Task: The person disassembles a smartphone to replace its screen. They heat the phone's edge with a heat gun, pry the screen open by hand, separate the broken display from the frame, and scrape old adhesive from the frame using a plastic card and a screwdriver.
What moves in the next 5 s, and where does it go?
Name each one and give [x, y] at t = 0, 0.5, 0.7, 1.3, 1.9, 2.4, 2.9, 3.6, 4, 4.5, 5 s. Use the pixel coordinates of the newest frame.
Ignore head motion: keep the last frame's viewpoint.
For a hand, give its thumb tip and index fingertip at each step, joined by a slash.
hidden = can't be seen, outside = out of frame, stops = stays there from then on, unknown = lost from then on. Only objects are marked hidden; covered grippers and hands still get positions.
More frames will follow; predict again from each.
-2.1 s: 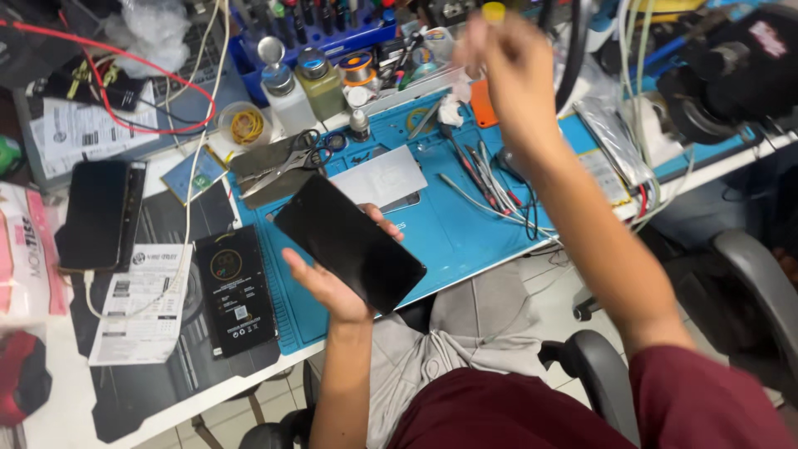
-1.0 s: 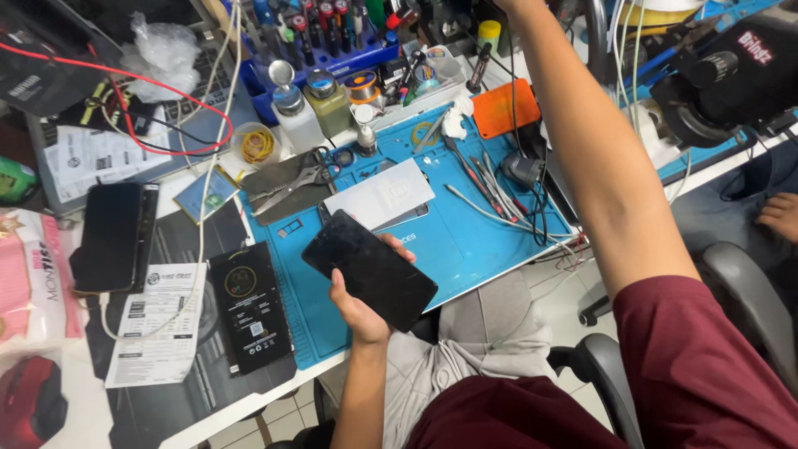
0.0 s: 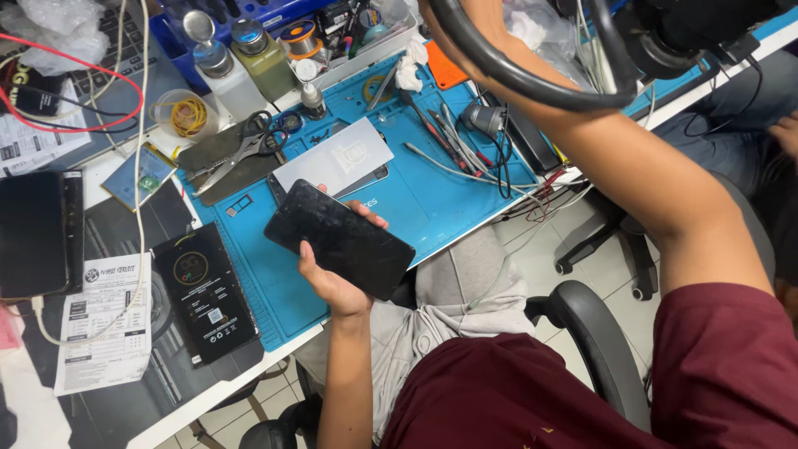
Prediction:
black smartphone: [339, 239] [335, 238] [328, 255] [310, 300] [351, 275] [344, 260] [304, 241] [345, 241] [353, 236] [397, 233] [434, 218]
black and teal heat gun with hose: hidden [339, 61] [298, 400] [423, 363] [238, 238] [246, 286] [281, 295] [282, 273] [292, 273] [157, 349] [130, 343]
left hand: [297, 244]/[324, 189] [286, 237]/[314, 179] [216, 311]/[250, 231] [254, 300]/[318, 251] [336, 257]/[340, 236] [307, 249]/[286, 221] [275, 246]/[221, 221] [283, 252]/[248, 211] [295, 257]/[240, 216] [143, 310]/[103, 266] [154, 308]/[155, 289]

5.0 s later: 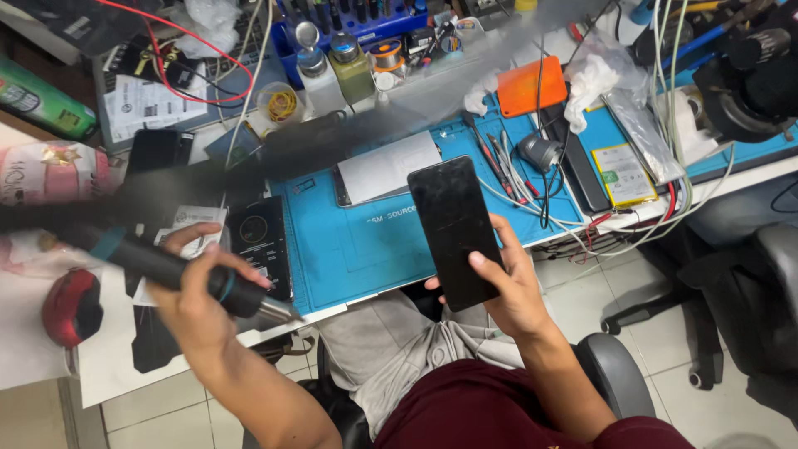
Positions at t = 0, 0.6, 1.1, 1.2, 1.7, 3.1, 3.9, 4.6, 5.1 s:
black smartphone: [456, 233] [486, 221] [475, 191] [472, 190] [452, 231] [451, 233] [454, 232] [457, 196] [442, 219]
black and teal heat gun with hose: [187, 274] [327, 246] [285, 248] [284, 243] [292, 191] [278, 184] [290, 186] [311, 219] [280, 175]
left hand: [211, 252]/[215, 238] [273, 229]/[326, 223] [227, 259]/[266, 228] [225, 257]/[265, 224] [221, 184]/[274, 168] [227, 181]/[257, 162] [238, 185]/[268, 164] [255, 212]/[292, 193] [229, 173]/[259, 152]
right hand: [474, 254]/[466, 217] [528, 238]/[491, 205] [503, 213]/[453, 183] [499, 213]/[453, 181] [490, 229]/[441, 211] [484, 236]/[452, 213] [476, 251]/[464, 219] [482, 213]/[465, 180] [468, 226]/[447, 201]

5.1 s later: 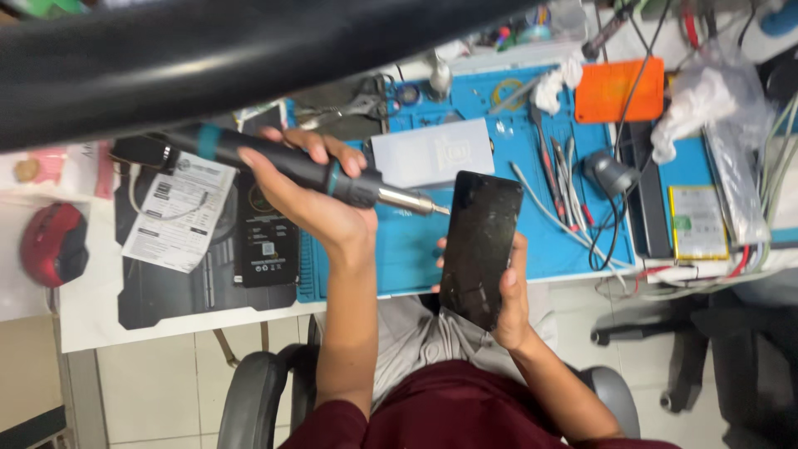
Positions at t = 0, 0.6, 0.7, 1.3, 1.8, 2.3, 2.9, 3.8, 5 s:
black smartphone: [480, 249] [474, 264] [474, 260] [492, 262] [485, 247] [501, 262] [506, 219] [498, 184] [500, 311]
black and teal heat gun with hose: [303, 170] [321, 173] [324, 172] [281, 185] [332, 182] [248, 171] [284, 185] [330, 211] [316, 189]
left hand: [242, 160]/[282, 136] [281, 157]/[277, 117] [284, 164]/[280, 126] [246, 188]/[287, 163] [273, 161]/[326, 150] [338, 188]/[366, 176] [283, 204]/[322, 189] [283, 198]/[328, 179] [251, 191]/[295, 152]
right hand: [511, 271]/[489, 224] [508, 282]/[480, 238] [506, 279]/[479, 235] [530, 251]/[518, 200] [523, 265]/[497, 222] [550, 230]/[520, 200] [545, 231]/[505, 210] [494, 300]/[482, 275] [540, 338]/[514, 283]

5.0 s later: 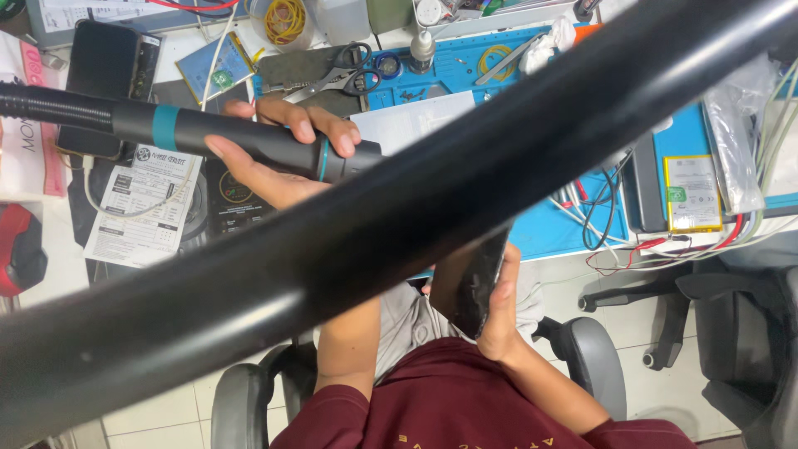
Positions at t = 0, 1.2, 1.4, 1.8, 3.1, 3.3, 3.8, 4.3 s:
black smartphone: [471, 268] [508, 286] [514, 274] [530, 246] [511, 246] [514, 235] [505, 247] [502, 259]
black and teal heat gun with hose: [274, 147] [252, 150] [299, 168] [308, 189] [318, 142] stops
left hand: [204, 150]/[249, 108] [206, 170]/[254, 120] [210, 178]/[274, 121] [201, 201]/[276, 136] [233, 134]/[304, 112] [232, 127]/[305, 111] [232, 129]/[285, 99] [238, 131]/[282, 100]
right hand: [509, 291]/[485, 241] [556, 323]/[517, 264] [534, 331]/[511, 272] [552, 321]/[522, 268] [547, 255]/[523, 185] [550, 246]/[520, 172] [528, 258]/[511, 167] [527, 274]/[505, 164]

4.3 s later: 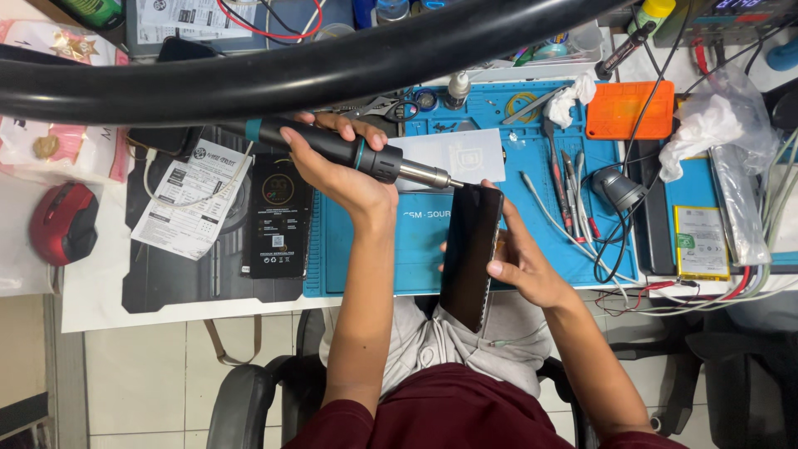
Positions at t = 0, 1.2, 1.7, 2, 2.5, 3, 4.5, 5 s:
black smartphone: [471, 256] [486, 257] [490, 251] [474, 253] [482, 255] [495, 247] [485, 240] [472, 230]
black and teal heat gun with hose: [337, 147] [348, 169] [320, 160] [339, 166] [339, 160] [342, 156] [330, 160] [353, 163]
left hand: [283, 132]/[316, 115] [299, 164]/[314, 131] [300, 176]/[301, 125] [292, 167]/[333, 137] [287, 160]/[322, 130] [292, 157]/[318, 125] [281, 163]/[339, 139] [300, 164]/[297, 122]
right hand: [488, 266]/[482, 183] [502, 269]/[499, 186] [505, 261]/[505, 177] [490, 263]/[489, 183] [497, 269]/[497, 187] [510, 258]/[505, 180] [495, 250]/[496, 156] [479, 239]/[488, 157]

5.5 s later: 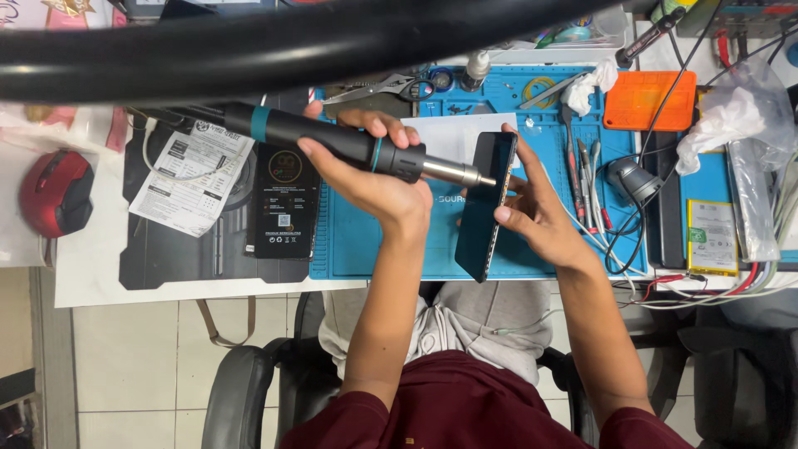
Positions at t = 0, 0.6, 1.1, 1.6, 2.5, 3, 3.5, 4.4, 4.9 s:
black smartphone: [486, 206] [489, 225] [505, 200] [507, 194] [520, 184] [530, 191] [512, 185] [521, 188] [511, 190]
black and teal heat gun with hose: [345, 146] [355, 127] [360, 156] [356, 185] [358, 185] [352, 178] [358, 178] [352, 174] [354, 183]
left hand: [299, 149]/[329, 105] [299, 130]/[370, 111] [312, 153]/[338, 111] [312, 176]/[346, 140] [315, 174]/[349, 140] [311, 169]/[342, 138] [317, 169]/[348, 135] [309, 169]/[339, 134] [306, 178]/[337, 138]
right hand: [494, 214]/[510, 133] [497, 234]/[510, 148] [515, 213]/[535, 130] [517, 206]/[540, 124] [534, 193]/[554, 120] [552, 200]/[561, 128] [527, 189]/[548, 127] [548, 188]/[529, 135] [554, 179]/[496, 152]

